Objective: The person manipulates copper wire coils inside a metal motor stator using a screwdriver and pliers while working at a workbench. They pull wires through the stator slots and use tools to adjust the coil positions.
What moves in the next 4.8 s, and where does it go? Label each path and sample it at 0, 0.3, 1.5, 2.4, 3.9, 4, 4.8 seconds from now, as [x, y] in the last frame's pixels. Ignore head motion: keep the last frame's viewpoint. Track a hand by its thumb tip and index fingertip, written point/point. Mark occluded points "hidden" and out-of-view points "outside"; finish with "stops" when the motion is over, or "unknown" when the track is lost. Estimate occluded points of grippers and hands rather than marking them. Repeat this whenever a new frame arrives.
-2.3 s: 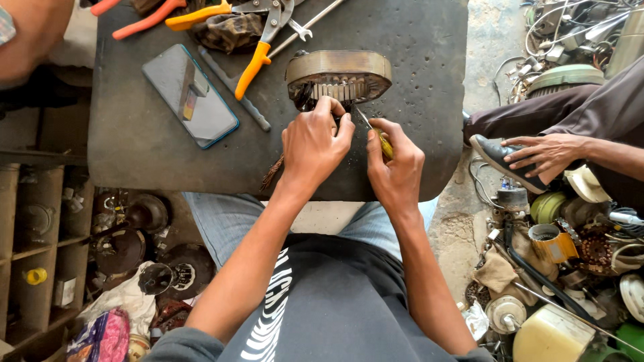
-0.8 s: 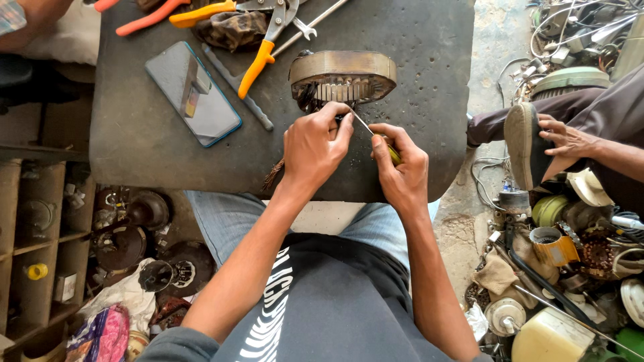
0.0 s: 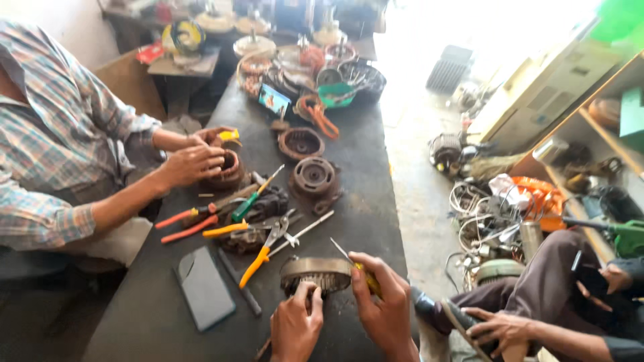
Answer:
yellow-handled screwdriver: [364, 275] [335, 198] [337, 184] [339, 181] stops
round metal motor stator: [316, 276] [323, 257] [323, 231] [328, 225] stops
twisted copper wire bundle: [264, 350] [264, 350] [311, 266] [306, 268] [300, 274] [300, 272] [302, 284]
left hand: [319, 290]/[316, 287] [332, 277]/[322, 285] [319, 258]/[322, 255] [286, 297]/[283, 297] [290, 324]/[274, 293] [298, 321]/[278, 287] [287, 301]/[289, 318]
right hand: [356, 267]/[355, 254] [329, 196]/[328, 186] [325, 177]/[324, 167] [328, 173]/[326, 165] stops

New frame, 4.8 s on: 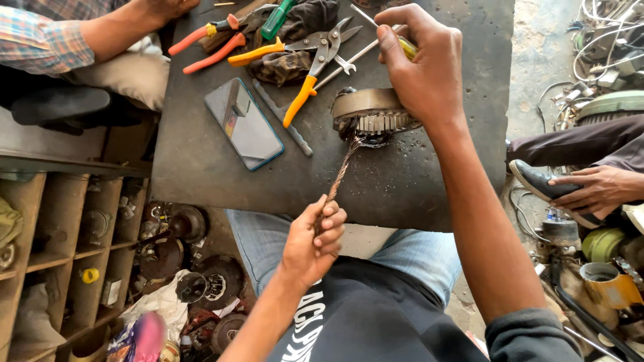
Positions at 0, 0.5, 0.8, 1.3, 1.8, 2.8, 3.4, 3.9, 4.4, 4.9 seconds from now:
twisted copper wire bundle: [338, 181] [326, 175] [315, 192] [315, 192] [325, 182] [344, 164] [349, 172] [346, 178] [356, 155] [339, 185]
left hand: [322, 198]/[324, 216] [299, 205]/[296, 178] [380, 172]/[382, 138] [391, 141]/[383, 127] [393, 159]/[372, 166] [343, 180]/[342, 169] [350, 197]/[342, 169] [348, 199]/[349, 153] [347, 176]/[342, 168] [320, 203]/[330, 209]
right hand: [383, 27]/[379, 16] [383, 27]/[378, 17] [381, 25]/[380, 18] [380, 24]/[379, 17] [377, 27]/[379, 17] [384, 20]/[381, 12] [384, 22]/[385, 22] [383, 20]/[388, 31] [388, 24]/[386, 28] [380, 23]/[379, 16]

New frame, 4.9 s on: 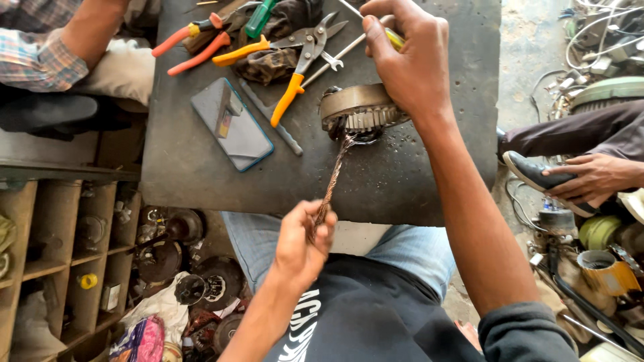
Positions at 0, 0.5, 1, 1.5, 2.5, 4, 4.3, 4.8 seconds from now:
yellow-handled screwdriver: [387, 33] [389, 33] [386, 34] [384, 31] [384, 40] [383, 63] [390, 48] [396, 36]
round metal motor stator: [362, 110] [362, 108] [360, 108] [357, 107] [357, 115] [354, 139] [360, 126] [367, 115]
twisted copper wire bundle: [332, 183] [332, 166] [327, 173] hidden hidden hidden hidden [359, 154]
left hand: [314, 201]/[324, 207] [335, 214]/[338, 189] [319, 202]/[313, 187] [354, 160]/[347, 139] [382, 143]/[368, 141] [360, 155]/[357, 153] [366, 176]/[363, 163] [369, 172]/[361, 166]
right hand: [367, 18]/[365, 10] [372, 20]/[365, 10] [371, 21]/[367, 17] [367, 15]/[371, 36] [369, 25]/[371, 19] [369, 43]/[369, 36] [377, 34]/[376, 26] [379, 21]/[377, 14]

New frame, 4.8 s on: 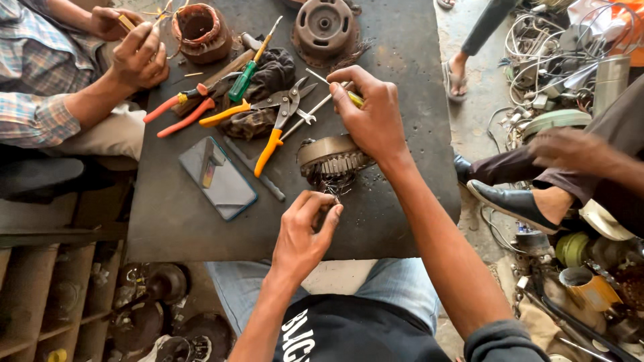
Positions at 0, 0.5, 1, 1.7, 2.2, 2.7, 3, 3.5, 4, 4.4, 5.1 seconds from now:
twisted copper wire bundle: [330, 193] [321, 194] [319, 202] [310, 206] [299, 223] [321, 201] [308, 211] [305, 209] [305, 221] [309, 214] [317, 206]
left hand: [340, 209]/[333, 204] [322, 205]/[317, 197] [314, 219]/[314, 210] [282, 218]/[295, 209] [270, 223]/[276, 217] [317, 216]/[307, 203] [297, 219]/[297, 213] [290, 218]/[287, 220] [263, 237]/[257, 224] [338, 255]/[348, 233] [311, 197]/[312, 192]

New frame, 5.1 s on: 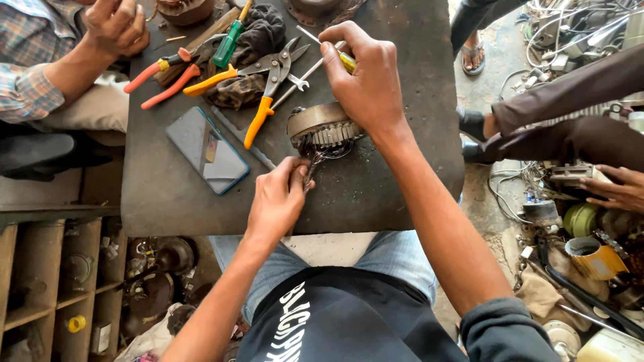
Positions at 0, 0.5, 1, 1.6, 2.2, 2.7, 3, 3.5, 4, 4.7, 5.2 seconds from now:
twisted copper wire bundle: [307, 178] [312, 192] [311, 183] [287, 198] [300, 177] [299, 178] [302, 180] [306, 186] [297, 187] [290, 187] [287, 186]
left hand: [301, 169]/[303, 163] [307, 195]/[310, 175] [308, 200]/[307, 183] [313, 215]/[306, 193] [300, 201]/[291, 176] [285, 198]/[287, 173] [290, 195]/[294, 176] [298, 211]/[298, 181] [282, 195]/[278, 182] [275, 200]/[272, 191] [261, 214]/[266, 185]

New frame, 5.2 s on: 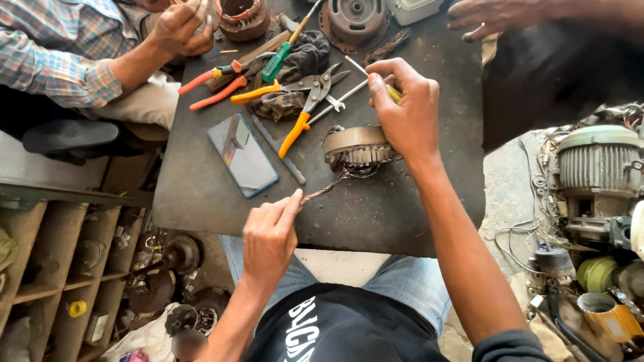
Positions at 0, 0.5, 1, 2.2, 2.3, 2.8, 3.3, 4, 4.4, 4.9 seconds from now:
twisted copper wire bundle: [318, 193] [334, 202] [339, 200] [313, 223] [313, 223] [349, 184] [340, 211] [325, 212] [324, 201] [336, 211]
left hand: [289, 216]/[297, 190] [322, 221]/[332, 228] [329, 215]/[321, 228] [385, 169]/[374, 175] [383, 171]/[373, 178] [352, 199]/[349, 191] [333, 221]/[338, 214] [340, 225]/[344, 207] [301, 195]/[298, 193] [325, 234]/[330, 224]

